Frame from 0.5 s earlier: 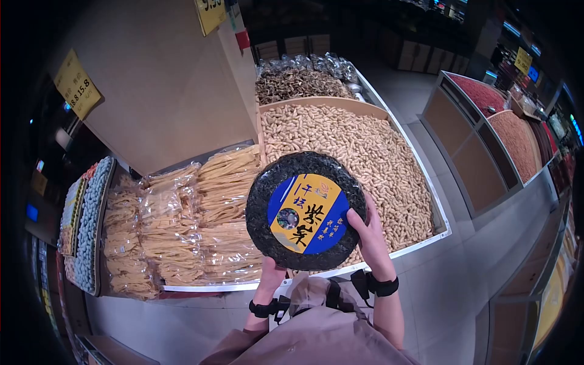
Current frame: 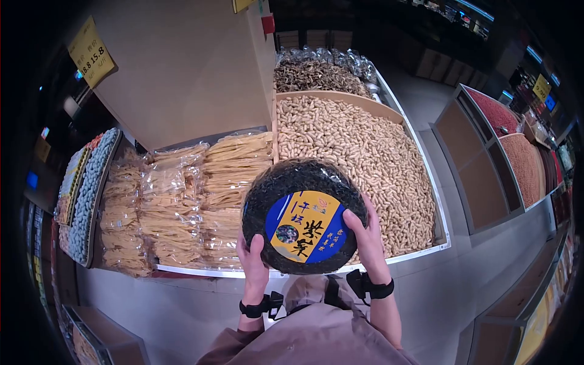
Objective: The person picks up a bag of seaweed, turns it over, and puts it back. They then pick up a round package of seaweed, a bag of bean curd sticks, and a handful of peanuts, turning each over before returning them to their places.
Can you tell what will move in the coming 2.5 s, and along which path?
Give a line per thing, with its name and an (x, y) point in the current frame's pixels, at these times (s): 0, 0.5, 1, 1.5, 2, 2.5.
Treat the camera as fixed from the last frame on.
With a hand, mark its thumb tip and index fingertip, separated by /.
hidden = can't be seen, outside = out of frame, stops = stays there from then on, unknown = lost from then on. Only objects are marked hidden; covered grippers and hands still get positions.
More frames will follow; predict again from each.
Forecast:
round seaweed package with blue and yellow label: (305, 217) (294, 225) (287, 236) (229, 278) (179, 297) (112, 292)
left hand: (258, 236)/(252, 218) (251, 241)/(241, 221) (241, 243)/(234, 211) (202, 281)/(200, 253) (154, 289)/(156, 279) (107, 305)/(106, 296)
right hand: (343, 213)/(352, 192) (333, 224)/(349, 206) (338, 239)/(350, 222) (267, 285)/(273, 269) (206, 296)/(207, 286) (113, 272)/(115, 267)

